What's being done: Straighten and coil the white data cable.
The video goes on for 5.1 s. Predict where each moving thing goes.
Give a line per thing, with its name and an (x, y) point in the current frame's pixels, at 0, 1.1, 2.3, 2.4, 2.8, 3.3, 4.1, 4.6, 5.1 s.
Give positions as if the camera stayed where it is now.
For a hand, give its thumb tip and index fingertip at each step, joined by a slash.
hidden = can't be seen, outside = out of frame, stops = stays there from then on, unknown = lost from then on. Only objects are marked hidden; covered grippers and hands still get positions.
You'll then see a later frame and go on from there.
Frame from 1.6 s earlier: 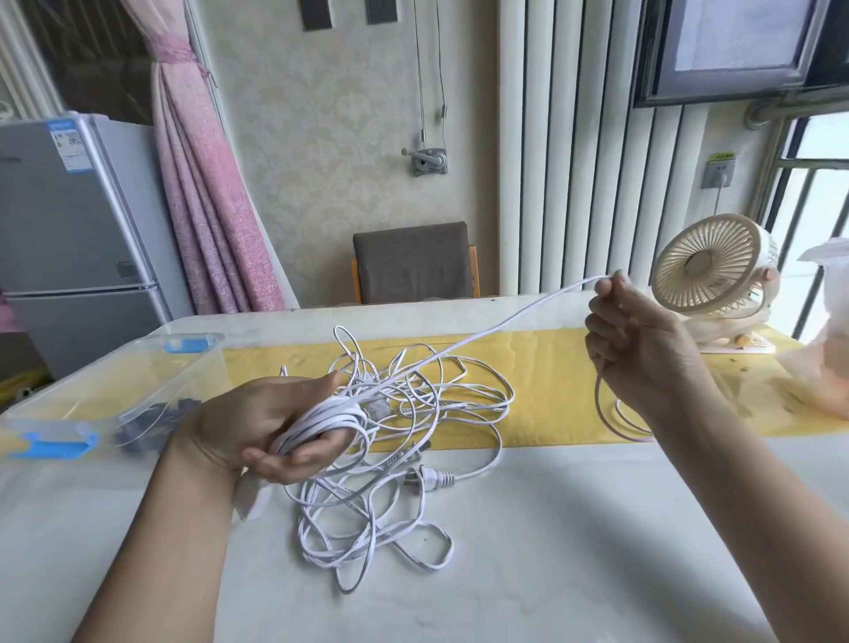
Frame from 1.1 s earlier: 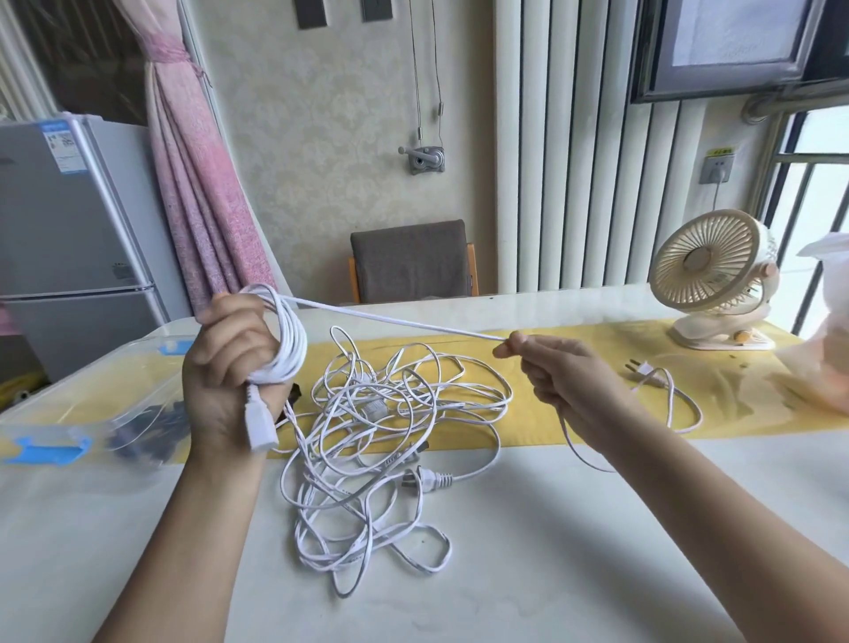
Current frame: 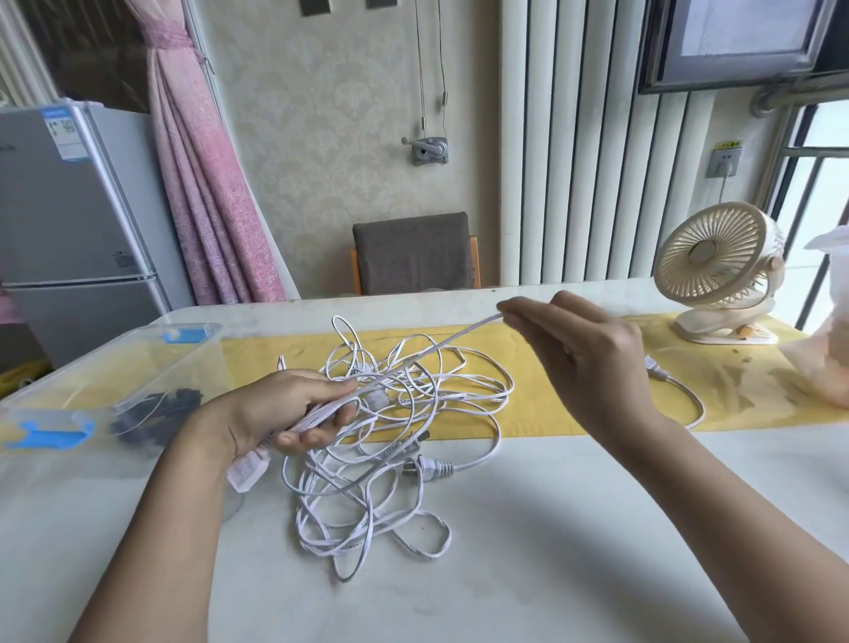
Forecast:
white extension cable: (316, 418) (293, 357) (368, 413) (363, 387) (327, 339) (267, 330) (351, 402) (373, 376) (360, 351)
left hand: (376, 387)/(346, 423) (275, 319)/(265, 317) (402, 358)/(376, 430) (392, 344)/(374, 406) (312, 318)/(301, 301) (235, 288)/(250, 282) (376, 370)/(367, 406) (394, 334)/(374, 378) (351, 305)/(377, 295)
right hand: (516, 314)/(509, 303) (498, 371)/(498, 379) (577, 289)/(571, 296) (574, 294)/(569, 300) (495, 362)/(497, 368) (449, 420)/(445, 425) (505, 323)/(497, 319) (527, 313)/(521, 316) (494, 375)/(469, 364)

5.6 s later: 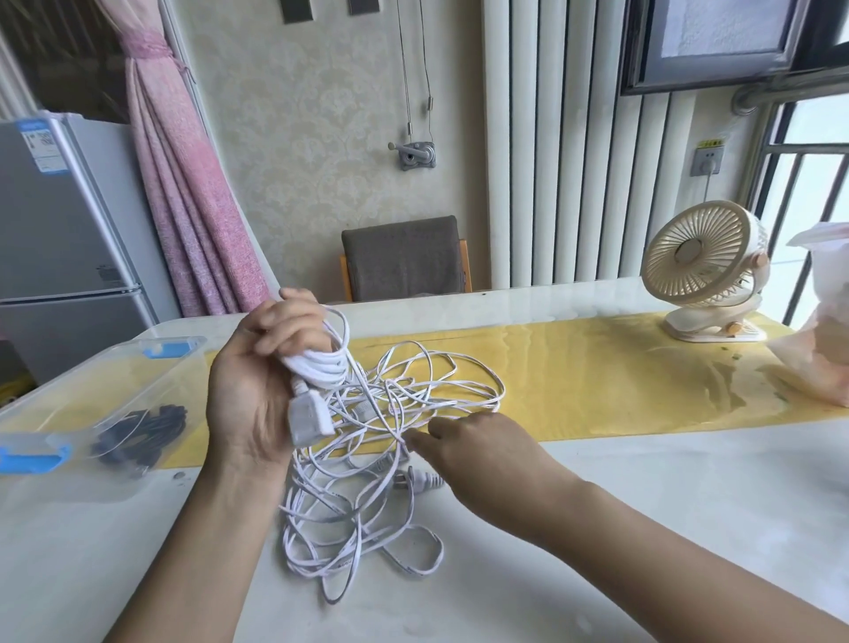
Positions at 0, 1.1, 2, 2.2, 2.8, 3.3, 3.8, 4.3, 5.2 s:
white extension cable: (322, 361) (336, 365) (390, 450) (400, 443) (326, 348) (182, 351) (185, 359) (196, 361) (257, 369)
black velcro strap: hidden hidden hidden hidden hidden hidden hidden (255, 325) (265, 380)
left hand: (302, 317)/(307, 304) (307, 290)/(329, 318) (436, 370)/(419, 453) (433, 374)/(435, 455) (339, 344)/(344, 367) (158, 319)/(183, 345) (143, 323)/(179, 357) (155, 325)/(195, 357) (245, 339)/(225, 391)
right hand: (481, 477)/(438, 457) (473, 468)/(428, 440) (389, 444)/(412, 412) (393, 433)/(424, 384) (339, 299)/(363, 306) (295, 359)/(277, 369) (292, 369)/(289, 373) (252, 313)/(256, 324) (279, 397)/(274, 389)

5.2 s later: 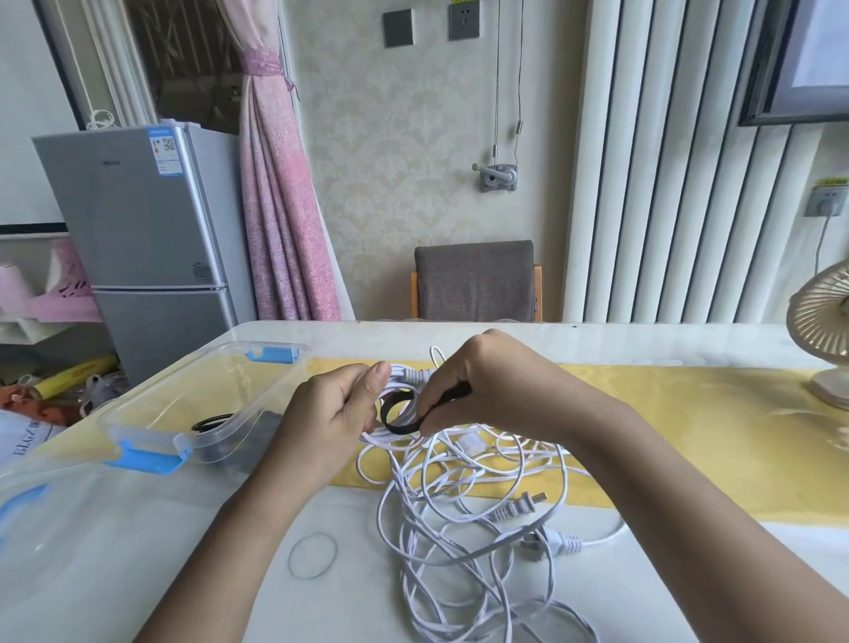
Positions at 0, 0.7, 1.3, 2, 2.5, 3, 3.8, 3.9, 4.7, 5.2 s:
white extension cable: (397, 395) (391, 412) (401, 406) (406, 407) (409, 415) (399, 402) (402, 419) (402, 418) (406, 439) (432, 453)
black velcro strap: (405, 408) (411, 420) (419, 386) (412, 373) (421, 403) (431, 381) (440, 388) (439, 386) (439, 404) (427, 389)
left hand: (391, 361)/(359, 415) (410, 389)/(371, 421) (391, 362)/(374, 413) (396, 361)/(405, 394) (416, 379)/(410, 388) (411, 388)/(402, 384) (397, 380)/(394, 375) (393, 377)/(388, 374) (414, 392)/(398, 396) (421, 405)/(406, 405)
right hand: (420, 429)/(413, 420) (401, 420)/(409, 402) (405, 395)/(433, 381) (424, 381)/(433, 392) (416, 388)/(431, 389) (418, 404)/(434, 392) (419, 390)/(432, 390) (420, 387)/(435, 390) (416, 421)/(420, 413) (423, 367)/(442, 365)

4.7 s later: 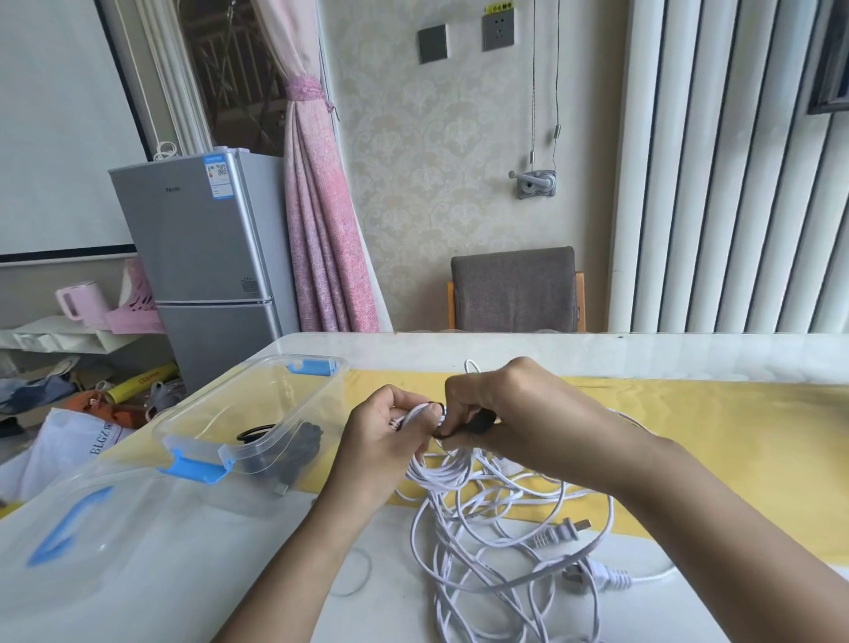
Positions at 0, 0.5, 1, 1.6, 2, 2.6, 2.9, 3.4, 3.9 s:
white extension cable: (438, 457) (464, 474) (469, 466) (480, 466) (480, 455) (451, 450) (441, 464) (456, 467) (469, 463)
black velcro strap: (471, 423) (458, 408) (463, 406) (484, 402) (468, 412) (442, 423) (435, 441) (442, 392) (458, 392)
left hand: (445, 409)/(430, 412) (452, 423)/(437, 423) (443, 416)/(430, 421) (483, 439)/(476, 408) (474, 421)/(458, 405) (435, 393)/(433, 435) (431, 398)/(431, 433) (435, 399)/(427, 447) (452, 414)/(428, 448)
right hand: (447, 439)/(451, 431) (454, 384)/(473, 383) (442, 389)/(465, 391) (462, 407)/(470, 410) (451, 388)/(452, 376) (447, 436)/(433, 388) (431, 421)/(425, 413) (443, 403)/(442, 407) (452, 412)/(461, 411)

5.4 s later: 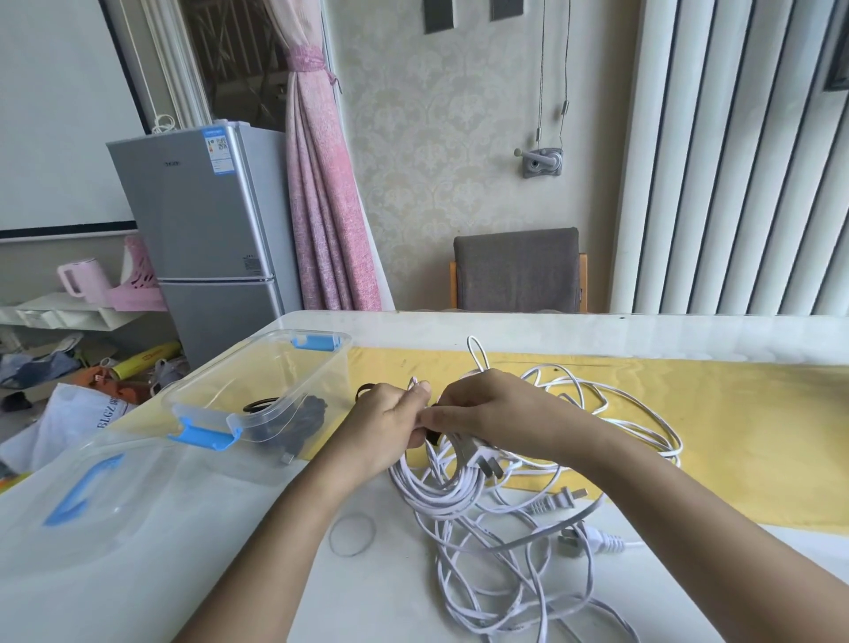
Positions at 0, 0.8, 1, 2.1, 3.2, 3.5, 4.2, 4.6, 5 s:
white extension cable: (440, 475) (458, 452) (452, 437) (263, 404) stops
tangled white cable bunch: (517, 517) (517, 517) (517, 517) (502, 501) (534, 456) (539, 518) (541, 489) (542, 492) (555, 520)
black velcro strap: (432, 435) (442, 408) (439, 396) (246, 398) stops
left hand: (426, 379)/(405, 430) (420, 363)/(429, 397) (422, 358)/(418, 399) (431, 408)/(431, 398) (644, 551)/(604, 516) (627, 427)/(644, 444) (586, 242)/(618, 290) (579, 453)/(507, 487) (593, 364)/(549, 413)
right hand: (414, 419)/(453, 438) (427, 382)/(429, 412) (431, 362)/(435, 421) (487, 443)/(531, 453) (697, 499)/(736, 499) (634, 455)/(635, 402) (648, 346)/(642, 359) (801, 393)/(771, 394) (634, 355)/(644, 410)

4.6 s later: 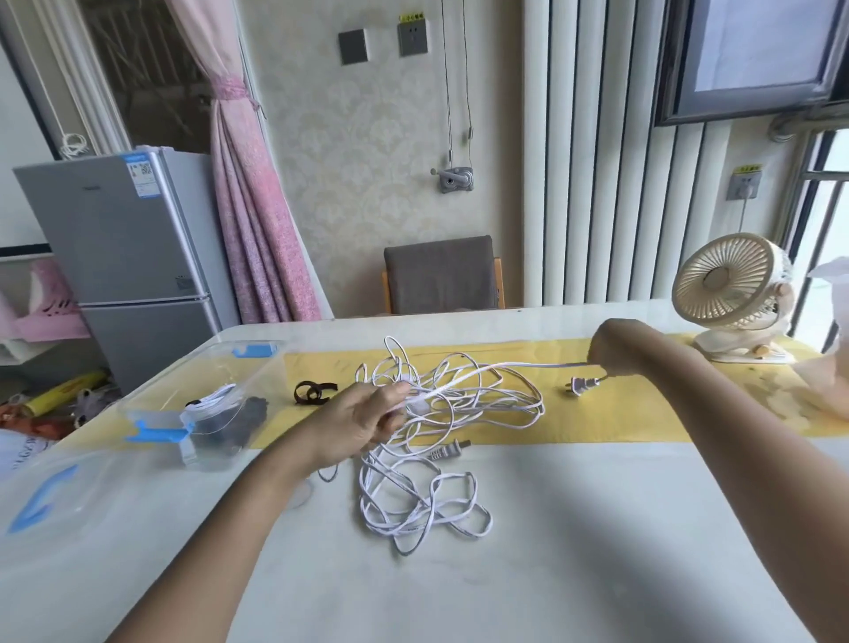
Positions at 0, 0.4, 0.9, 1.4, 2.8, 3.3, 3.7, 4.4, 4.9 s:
tangled white cable bunch: (431, 437) (427, 445) (428, 424) (429, 418) (416, 412) (416, 416) (421, 423) (426, 437) (430, 431)
left hand: (430, 395)/(392, 426) (446, 342)/(422, 377) (388, 269)/(401, 284) (457, 331)/(443, 332) (355, 300)/(366, 316) (365, 365)/(375, 379) (408, 349)/(431, 336) (468, 388)/(454, 376) (407, 349)/(397, 378)
right hand: (598, 352)/(587, 355) (471, 334)/(475, 368) (579, 316)/(572, 284) (487, 273)/(497, 295) (516, 292)/(520, 307) (596, 338)/(605, 344) (520, 410)/(541, 420) (519, 365)/(508, 366) (483, 351)/(488, 371)

